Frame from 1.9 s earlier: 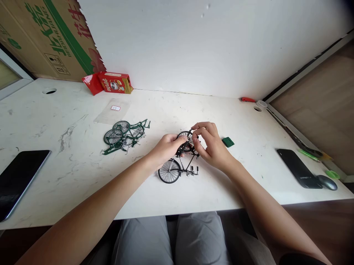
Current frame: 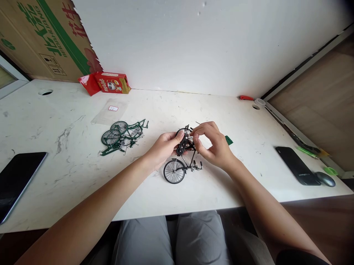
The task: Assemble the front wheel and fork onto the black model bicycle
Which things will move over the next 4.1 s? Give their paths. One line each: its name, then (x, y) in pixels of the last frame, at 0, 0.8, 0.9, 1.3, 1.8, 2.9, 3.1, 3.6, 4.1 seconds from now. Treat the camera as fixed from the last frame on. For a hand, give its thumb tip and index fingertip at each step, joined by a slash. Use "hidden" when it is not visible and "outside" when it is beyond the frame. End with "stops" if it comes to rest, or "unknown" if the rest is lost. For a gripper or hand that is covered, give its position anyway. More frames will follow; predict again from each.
black model bicycle: (183, 155) (182, 155) (182, 155) (183, 156) (184, 156) (190, 142) stops
left hand: (187, 130)/(191, 138) (189, 132)/(191, 139) (190, 133)/(192, 140) (193, 135)/(193, 142) (192, 135)/(193, 141) (196, 138)/(196, 134) stops

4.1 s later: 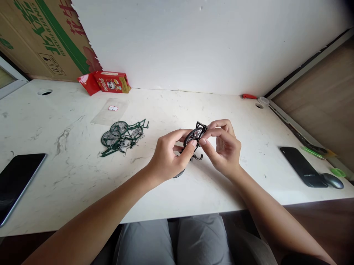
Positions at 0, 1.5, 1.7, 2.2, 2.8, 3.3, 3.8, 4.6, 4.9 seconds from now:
black model bicycle: (191, 144) (190, 150) (189, 150) (189, 151) (189, 152) (190, 153) stops
left hand: (198, 142)/(200, 134) (198, 142)/(197, 137) (197, 141)/(196, 137) (198, 142)/(197, 137) (197, 144)/(198, 139) stops

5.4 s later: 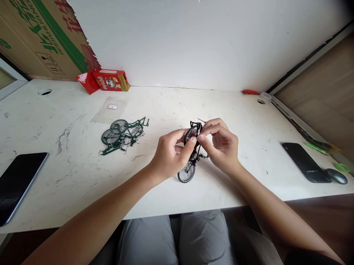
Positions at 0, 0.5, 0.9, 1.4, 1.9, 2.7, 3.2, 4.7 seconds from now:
black model bicycle: (192, 152) (193, 153) (193, 153) (194, 155) (193, 156) (194, 158) (194, 159) (191, 151)
left hand: (198, 139)/(200, 138) (198, 140)/(200, 139) (198, 140)/(198, 141) (199, 138)/(197, 144) (198, 137)/(197, 142) (196, 138)/(195, 141) (195, 139)/(196, 142) (186, 132)/(189, 135)
right hand: (199, 137)/(201, 138) (199, 136)/(200, 137) (198, 136)/(200, 137) (199, 136)/(201, 137) (198, 135)/(200, 137) (195, 135)/(197, 137) (193, 135)/(196, 138) (209, 119)/(208, 122)

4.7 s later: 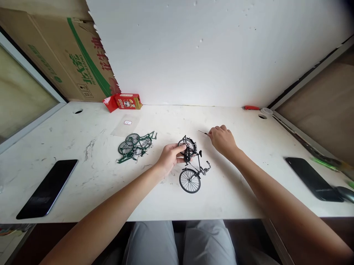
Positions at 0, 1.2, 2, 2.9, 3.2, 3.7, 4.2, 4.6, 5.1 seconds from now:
small black screwdriver: (208, 134) (203, 141) (199, 143) stops
right hand: (209, 134)/(209, 137) (203, 138)/(204, 138) (199, 142)/(201, 142) stops

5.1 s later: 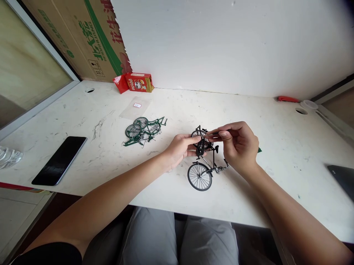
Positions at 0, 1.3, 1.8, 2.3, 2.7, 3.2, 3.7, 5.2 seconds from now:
black model bicycle: (202, 157) (200, 157) (200, 155) (203, 147) (199, 126) (196, 127) (196, 126) (192, 127)
small black screwdriver: (218, 133) (220, 134) (222, 135) (228, 140) (222, 134) (216, 133) (215, 134) (209, 133)
left hand: (202, 138)/(207, 140) (204, 136)/(207, 141) (206, 135)/(207, 139) (209, 136)/(208, 138) (202, 129)/(203, 124) (199, 128)/(199, 123) (199, 129)/(200, 123) (196, 130)/(198, 122)
right hand: (220, 133)/(221, 131) (222, 133)/(222, 132) (220, 135)/(220, 135) (228, 142)/(234, 148) (225, 138)/(225, 144) (219, 136)/(220, 144) (221, 135)/(219, 149) (213, 135)/(208, 144)

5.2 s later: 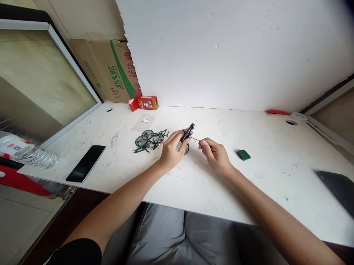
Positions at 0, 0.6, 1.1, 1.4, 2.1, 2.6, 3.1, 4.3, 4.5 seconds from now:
black model bicycle: (186, 136) (186, 137) (186, 137) (185, 138) (183, 137) (178, 132) (187, 128) (197, 141) (200, 142)
small black screwdriver: (199, 141) (200, 141) (199, 141) (199, 141) (197, 141) (191, 136) (200, 136) (226, 133) (229, 132)
left hand: (188, 139)/(190, 133) (189, 140)/(190, 133) (189, 140)/(190, 132) (189, 140)/(190, 134) (186, 138)/(186, 131) (181, 134)/(181, 128) (188, 132)/(191, 123) (190, 134)/(189, 136) (192, 136)/(190, 137)
right hand: (201, 143)/(200, 150) (203, 139)/(202, 153) (202, 141)/(198, 149) (202, 140)/(199, 151) (200, 139)/(202, 148) (194, 136)/(194, 147) (203, 133)/(206, 150) (208, 140)/(221, 143) (210, 138)/(223, 142)

